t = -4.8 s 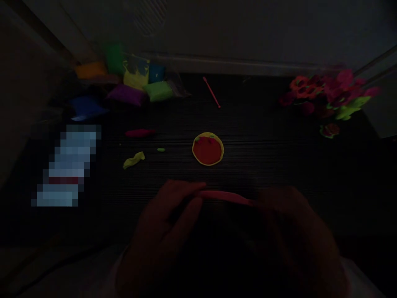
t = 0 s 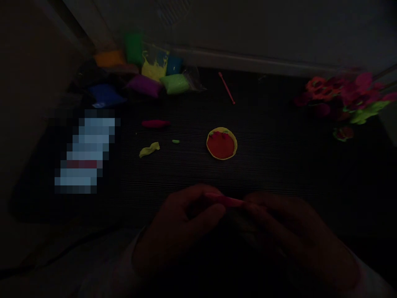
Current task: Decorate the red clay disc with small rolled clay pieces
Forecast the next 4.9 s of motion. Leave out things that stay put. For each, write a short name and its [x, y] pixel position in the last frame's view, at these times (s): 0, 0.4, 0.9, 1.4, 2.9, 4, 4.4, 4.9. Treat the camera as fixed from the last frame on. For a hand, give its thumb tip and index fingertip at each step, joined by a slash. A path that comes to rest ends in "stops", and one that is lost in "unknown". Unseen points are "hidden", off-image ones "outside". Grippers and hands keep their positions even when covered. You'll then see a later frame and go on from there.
pink plastic clay knife: [239, 203] [233, 195] [259, 187] [264, 181] stops
small dark red clay piece: [220, 200] [221, 195] [217, 192] [220, 198] stops
left hand: [223, 205]/[226, 202] [224, 196]/[228, 194] [217, 199]/[220, 199] [220, 206]/[221, 207] [221, 201]/[223, 199] [212, 200]/[216, 200] [217, 203]/[222, 202] [217, 204]/[223, 202]
right hand: [247, 209]/[236, 216] [246, 210]/[234, 194] [262, 203]/[248, 185] [274, 190]/[270, 178] [228, 203]/[223, 202] [231, 203]/[227, 202] [231, 203]/[225, 204] [228, 205]/[226, 207]

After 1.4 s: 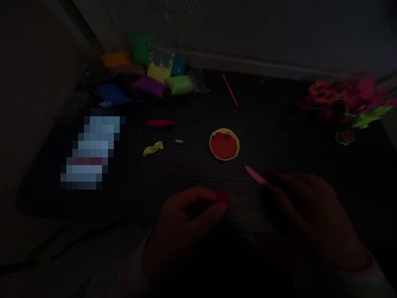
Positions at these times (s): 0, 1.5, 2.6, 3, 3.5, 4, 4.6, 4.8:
small dark red clay piece: [223, 198] [227, 197] [226, 196] [227, 198] [225, 198] [226, 198] [223, 194] [223, 189]
left hand: [223, 206]/[224, 206] [224, 201]/[225, 198] [215, 199]/[218, 200] [220, 202]/[224, 201] [220, 203]/[225, 201] [221, 202]/[225, 199] [210, 193]/[214, 193] [199, 192]/[206, 184]
right hand: [275, 192]/[272, 180] [231, 203]/[226, 201] [233, 202]/[229, 202] [233, 203]/[228, 204] [231, 205]/[228, 207] [228, 213]/[226, 183] [226, 202]/[221, 191] [227, 197]/[223, 184]

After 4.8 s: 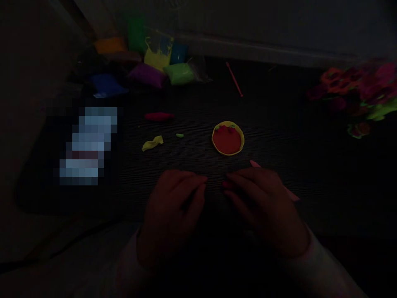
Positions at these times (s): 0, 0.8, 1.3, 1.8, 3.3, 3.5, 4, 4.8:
small dark red clay piece: [226, 185] [234, 182] [231, 182] [229, 181] [224, 181] stops
left hand: [201, 188]/[209, 180] [221, 199]/[231, 185] [220, 200]/[230, 185] [220, 200]/[228, 186] [208, 191]/[215, 183] stops
right hand: [230, 193]/[226, 180] [246, 203]/[237, 190] [244, 203]/[234, 188] [239, 204]/[230, 187] [233, 204]/[224, 187] [241, 205]/[231, 190] [238, 204]/[227, 187] [235, 204]/[224, 187]

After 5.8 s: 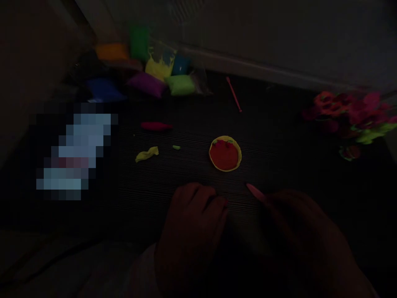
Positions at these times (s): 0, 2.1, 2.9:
thin pink sculpting stick: [234, 94] hidden [226, 218]
left hand: [226, 209]/[227, 205] [201, 199]/[205, 194] [202, 199]/[204, 193]

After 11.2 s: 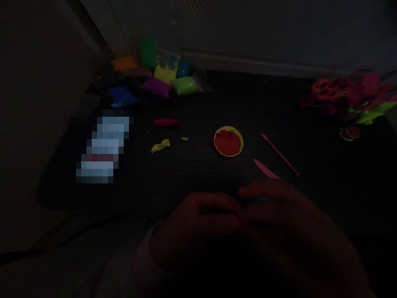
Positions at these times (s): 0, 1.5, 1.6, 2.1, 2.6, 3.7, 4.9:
small dark red clay piece: [240, 216] [237, 212] [237, 208] [233, 203] [231, 201] [230, 173] [230, 173]
tiny green clay roll: [185, 139] [185, 139] [185, 139] [185, 139] [185, 139] [229, 185] [229, 198]
left hand: [244, 223]/[242, 211] [234, 221]/[240, 209] [235, 218]/[240, 208] [231, 208]/[233, 204] [229, 206]/[233, 199] [217, 189]/[222, 187] [217, 200]/[223, 201]
right hand: [249, 221]/[240, 218] [242, 218]/[238, 213] [240, 214]/[236, 208] [238, 213]/[234, 207] [235, 209]/[232, 200] [248, 198]/[242, 187] [253, 208]/[251, 210]

